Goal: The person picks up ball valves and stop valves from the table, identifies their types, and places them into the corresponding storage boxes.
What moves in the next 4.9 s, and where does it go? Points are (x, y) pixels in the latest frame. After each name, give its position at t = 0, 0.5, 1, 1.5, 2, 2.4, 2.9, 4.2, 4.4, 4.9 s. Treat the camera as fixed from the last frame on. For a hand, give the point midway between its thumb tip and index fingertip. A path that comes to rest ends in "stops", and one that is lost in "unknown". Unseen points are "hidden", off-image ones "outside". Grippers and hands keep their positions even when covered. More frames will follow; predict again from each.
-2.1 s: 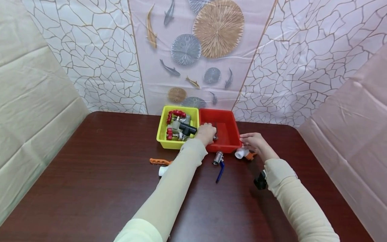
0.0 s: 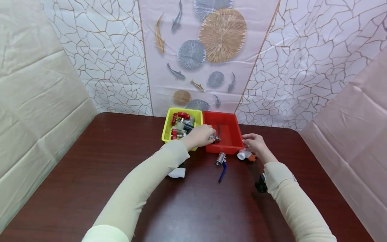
white ball valve with orange handle: (177, 172) (177, 172) (177, 172) (177, 172) (177, 172) (177, 172) (177, 172) (173, 164) stops
left hand: (218, 138) (207, 140) (197, 143) (176, 147) (161, 146) (153, 143) (154, 143) (157, 135) (158, 136) (161, 137)
right hand: (246, 139) (246, 139) (247, 139) (244, 139) (222, 139) (206, 148) (184, 163) (168, 171) stops

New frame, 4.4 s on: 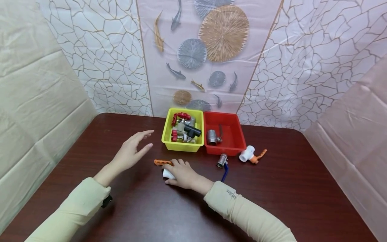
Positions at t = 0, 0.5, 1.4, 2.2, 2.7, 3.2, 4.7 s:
white ball valve with orange handle: (171, 172) (171, 172) (189, 164) (209, 155) (221, 149) (227, 147) (231, 134)
left hand: (158, 138) (161, 138) (171, 136) (186, 134) (198, 136) (209, 142) unknown
right hand: (168, 174) (169, 174) (186, 166) (205, 157) (218, 151) (224, 150) (229, 136)

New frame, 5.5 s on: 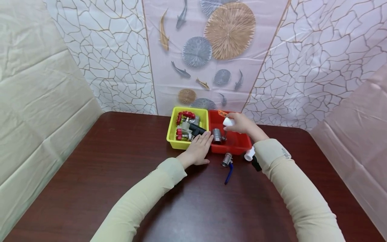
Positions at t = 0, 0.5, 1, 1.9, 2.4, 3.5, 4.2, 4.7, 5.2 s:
white ball valve with orange handle: (229, 122) (228, 123) (227, 128) (227, 131) (228, 132) (229, 133) (231, 134) stops
right hand: (228, 123) (227, 125) (228, 131) (228, 132) (231, 130) (231, 129) (235, 130) (235, 132) (235, 134)

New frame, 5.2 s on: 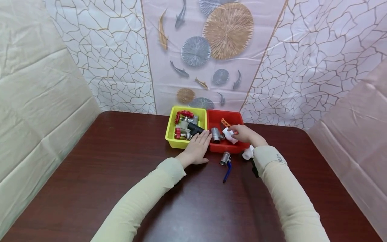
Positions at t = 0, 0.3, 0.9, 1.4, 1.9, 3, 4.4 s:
right hand: (233, 133) (234, 132) (243, 131) (250, 131) (252, 134) (249, 137) (249, 138)

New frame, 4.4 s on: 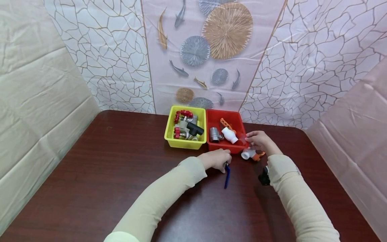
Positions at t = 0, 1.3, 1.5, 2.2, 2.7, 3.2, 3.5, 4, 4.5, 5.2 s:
steel ball valve with blue handle: (226, 165) (227, 165) (228, 160) (229, 139) (231, 112) (227, 112) (227, 115) (226, 125) (226, 126) (223, 128)
left hand: (230, 168) (232, 171) (235, 165) (235, 142) (236, 115) (231, 113) (229, 116) (227, 125) (229, 129) (222, 131)

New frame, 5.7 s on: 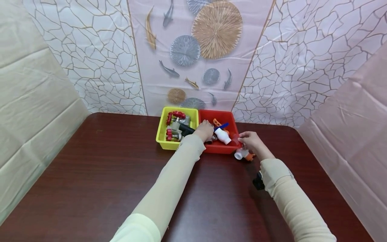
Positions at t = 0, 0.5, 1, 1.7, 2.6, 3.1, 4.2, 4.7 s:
left hand: (215, 133) (214, 134) (214, 134) (215, 132) (213, 135) (206, 140) unknown
right hand: (241, 138) (242, 137) (241, 138) (241, 138) (244, 139) (246, 145) (242, 147) (240, 150)

